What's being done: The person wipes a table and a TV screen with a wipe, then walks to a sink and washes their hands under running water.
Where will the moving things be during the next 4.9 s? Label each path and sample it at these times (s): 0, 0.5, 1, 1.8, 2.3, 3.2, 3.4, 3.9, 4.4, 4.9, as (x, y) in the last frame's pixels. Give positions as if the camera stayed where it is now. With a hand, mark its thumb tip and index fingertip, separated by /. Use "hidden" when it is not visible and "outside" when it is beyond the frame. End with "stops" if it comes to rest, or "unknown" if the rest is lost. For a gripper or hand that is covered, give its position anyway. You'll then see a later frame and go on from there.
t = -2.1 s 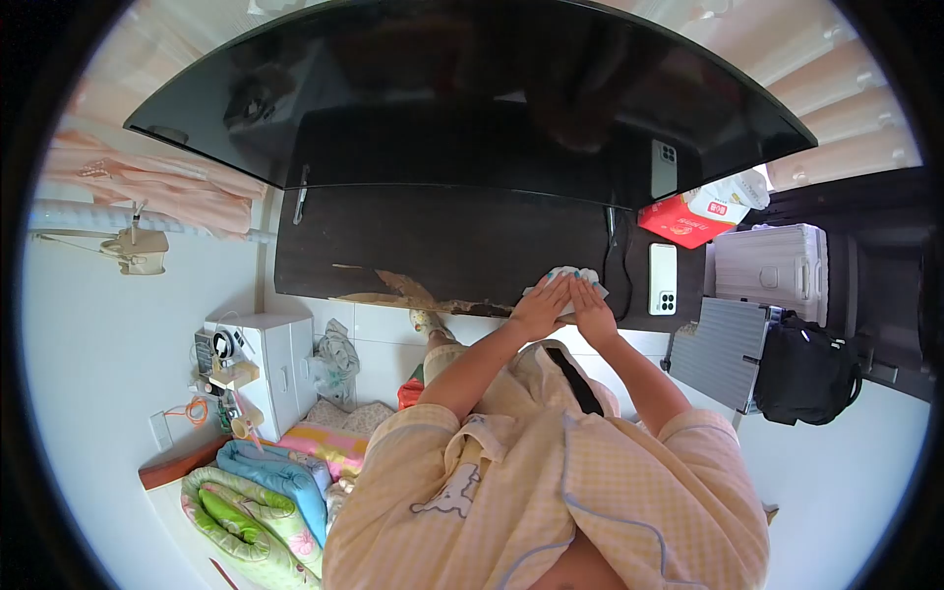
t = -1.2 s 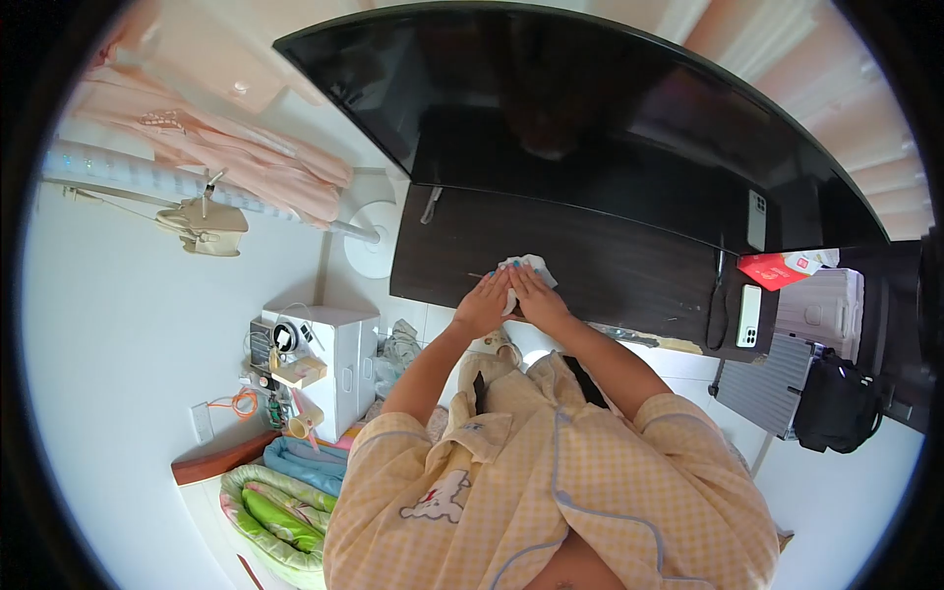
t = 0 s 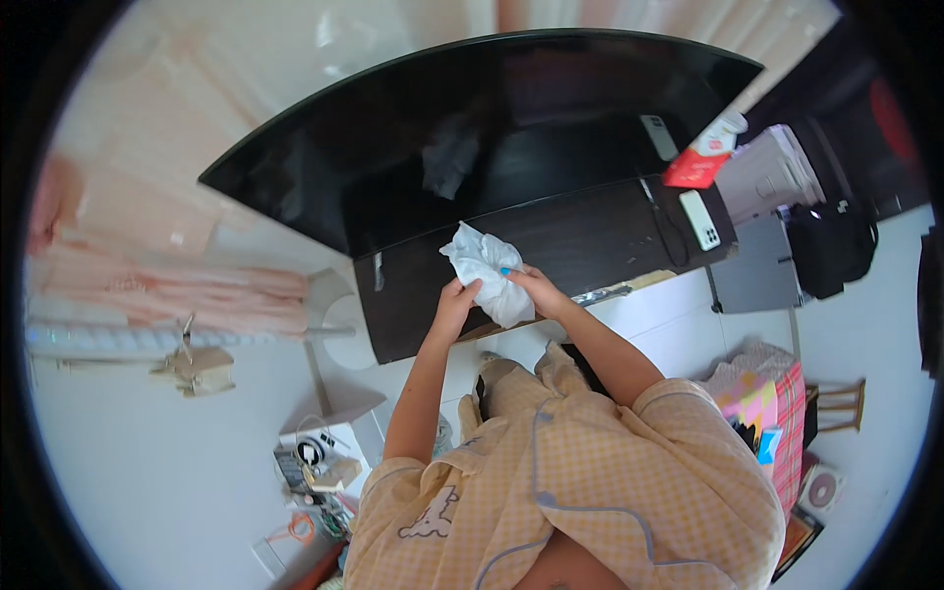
white wipe: (487, 274) (601, 267) (605, 243) stops
white smartphone: (699, 220) (699, 220) (693, 216) (718, 257) (755, 342) (731, 434) (745, 461) (765, 467) (765, 467) hidden
red and white tissue pack: (704, 153) (704, 153) (704, 153) (734, 167) (814, 306) (818, 414) (815, 428) (813, 433) hidden hidden
left hand: (479, 283)/(483, 273) (584, 254)/(584, 256) (648, 235)/(652, 216) (727, 150)/(719, 143) (817, 288)/(815, 287) (820, 406)/(819, 406) (818, 414)/(815, 416) (793, 428)/(790, 425) (738, 426)/(734, 427) (711, 306)/(703, 304)
right hand: (509, 273)/(495, 268) (634, 267)/(629, 253) (695, 238)/(713, 220) (742, 260)/(731, 255) (775, 352)/(772, 339) (763, 439)/(758, 443) (783, 451)/(779, 456) (781, 420)/(773, 430) (734, 358)/(720, 362) (716, 259)/(704, 250)

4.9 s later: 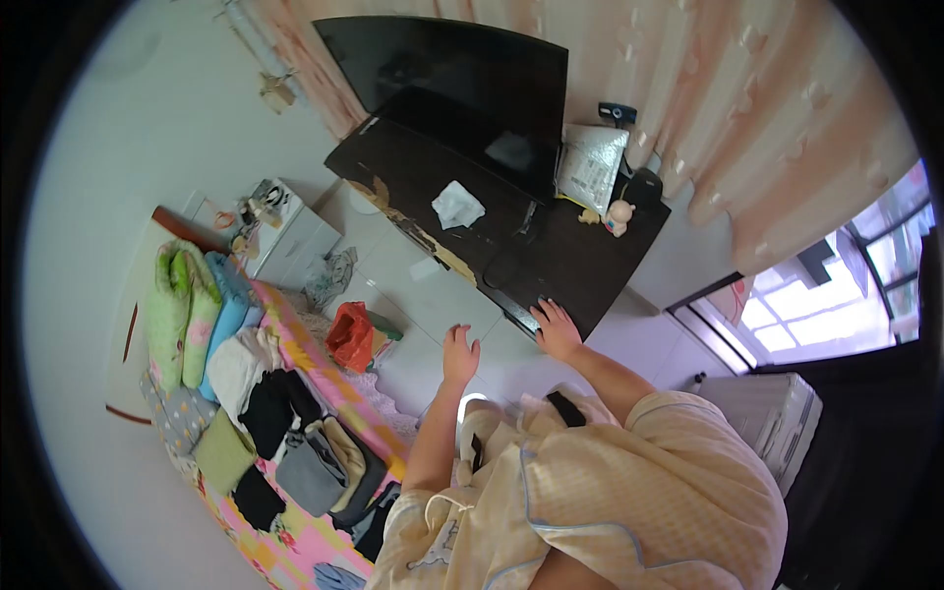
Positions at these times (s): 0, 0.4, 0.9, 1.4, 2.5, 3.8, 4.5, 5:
white wipe: (457, 205) (457, 205) (446, 178) (524, 249) (575, 301) (561, 300) (588, 274) (630, 246)
thin black cable: (504, 277) (491, 277) (576, 257) (605, 255) stops
left hand: (475, 342)/(467, 326) (459, 256)/(459, 232) (471, 207)/(468, 183) (499, 300)/(524, 275) (574, 289)/(579, 280) (533, 319)/(556, 301) (573, 300)/(593, 278) (610, 261)/(622, 240)
right hand: (538, 332)/(532, 308) (504, 287)/(502, 260) (547, 294)/(560, 280) (572, 297)/(582, 282) (590, 312)/(592, 306) (530, 331)/(558, 310) (570, 303)/(597, 287) (612, 258)/(628, 243)

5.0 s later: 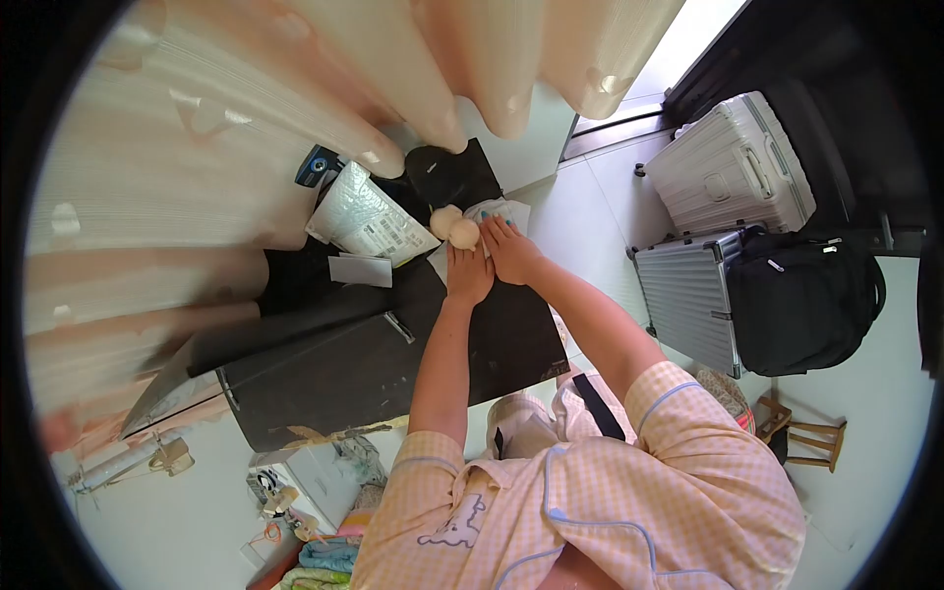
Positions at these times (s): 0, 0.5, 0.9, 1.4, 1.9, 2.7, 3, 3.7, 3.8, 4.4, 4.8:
white wipe: (490, 232) (494, 309) (490, 355) (430, 355) stops
cream bear figurine: (454, 227) (454, 227) (454, 227) (458, 236) (414, 336) (420, 389) (416, 395) (414, 444) (398, 472) (344, 518) (299, 523)
silver padded mailer with white paper: (369, 220) (369, 220) (369, 220) (369, 220) (369, 220) (365, 224) (377, 229) (410, 412) (392, 440) (335, 500) (300, 506)
left hand: (491, 258)/(476, 228) (506, 339)/(495, 303) (507, 384)/(493, 348) (457, 383)/(422, 362) (443, 368)/(418, 349) (433, 389)/(406, 384) (435, 385)/(411, 379) (414, 456)/(411, 416) (399, 482)/(396, 448) (346, 522)/(344, 509) (302, 524)/(305, 518)
right hand: (489, 257)/(483, 224) (521, 340)/(507, 306) (513, 382)/(509, 349) (463, 250)/(492, 225) (433, 343)/(435, 318) (403, 242)/(406, 236) (402, 258)/(410, 253) (459, 433)/(469, 434) (429, 458)/(432, 453) (349, 508)/(333, 502) (308, 490)/(303, 485)

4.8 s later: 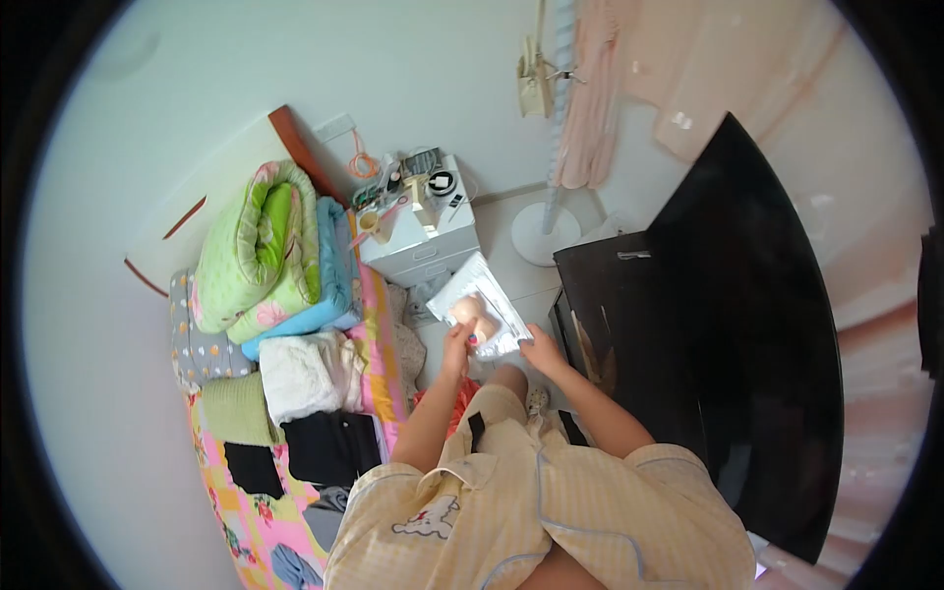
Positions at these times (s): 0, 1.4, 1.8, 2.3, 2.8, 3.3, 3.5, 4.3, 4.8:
cream bear figurine: (472, 317) (413, 179) (405, 207) (413, 204) (413, 204) hidden hidden hidden hidden
silver padded mailer with white paper: (481, 305) (406, 180) (403, 184) (403, 184) (403, 184) hidden hidden hidden hidden
yellow cable: (737, 512) (737, 512) (737, 512) (737, 512) (737, 512) (737, 512) (737, 512) (734, 519) (756, 476)
left hand: (472, 323)/(477, 327) (413, 186)/(406, 178) (408, 212)/(400, 210) (411, 226)/(406, 223) (461, 250)/(462, 251) (570, 351)/(580, 354) (601, 433)/(615, 440) (706, 518)/(712, 522) (735, 492)/(739, 483)
right hand: (521, 343)/(522, 330) (460, 256)/(459, 257) (455, 262)/(456, 263) (458, 272)/(460, 274) (494, 254)/(497, 253) (589, 394)/(605, 395) (583, 473)/(596, 476) (580, 582)/(586, 578) (635, 585)/(635, 581)

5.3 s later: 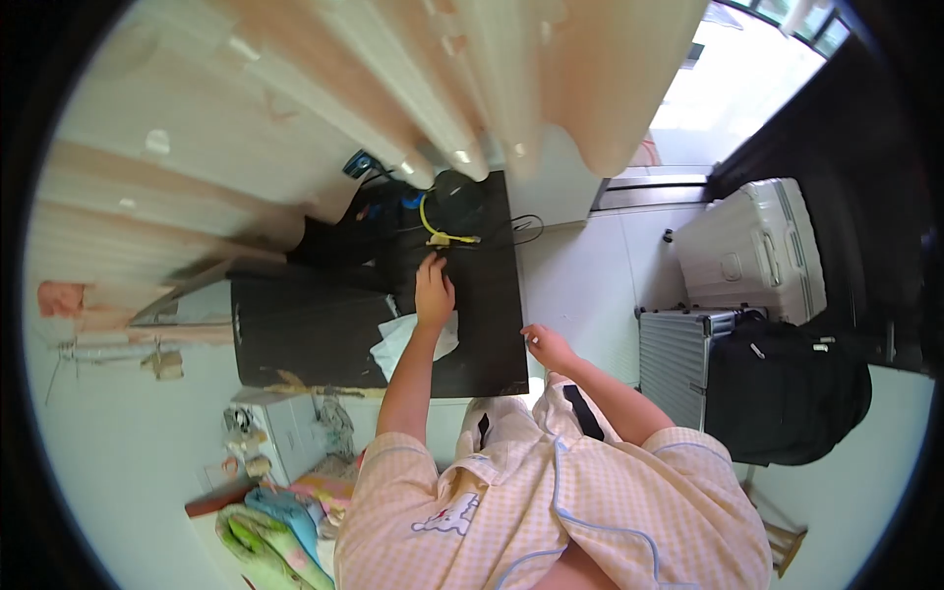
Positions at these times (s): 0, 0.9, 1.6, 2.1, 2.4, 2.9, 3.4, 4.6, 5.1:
white wipe: (406, 344) (486, 286) (448, 320) (446, 333) (417, 284) (419, 295) (421, 306) (486, 330) (489, 255)
left hand: (445, 279)/(441, 260) (518, 297)/(503, 266) (472, 327)/(462, 300) (476, 333)/(453, 312) (442, 270)/(413, 255) unknown
right hand: (530, 342)/(524, 334) (560, 336)/(557, 333) (543, 336)/(542, 335) (527, 339)/(526, 338) (548, 341)/(547, 340) (527, 332)/(529, 334) (510, 354)/(506, 348) (473, 354)/(485, 325) (483, 274)/(500, 242)

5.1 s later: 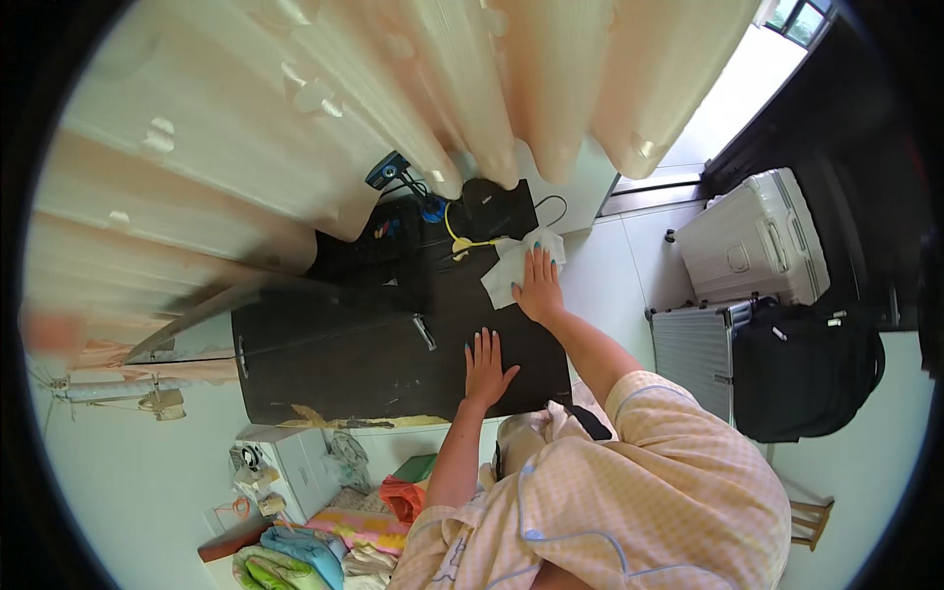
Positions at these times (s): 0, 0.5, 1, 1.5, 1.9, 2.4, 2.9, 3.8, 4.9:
white wipe: (522, 265) (518, 226) (526, 236) (475, 315) (470, 350) (512, 380) (426, 385) (379, 341) (390, 356)
left hand: (516, 366)/(493, 334) (519, 365)/(494, 332) (519, 361)/(494, 330) (502, 401)/(482, 374) (475, 424)/(451, 399) (477, 423)/(447, 399) (429, 414)/(397, 403) unknown
right hand: (515, 286)/(531, 251) (522, 229)/(520, 197) (533, 244)/(529, 225) (483, 337)/(470, 314) (483, 373)/(460, 357) (532, 407)/(504, 390) (444, 408)/(418, 388) (371, 340)/(374, 320) (410, 395)/(397, 364)

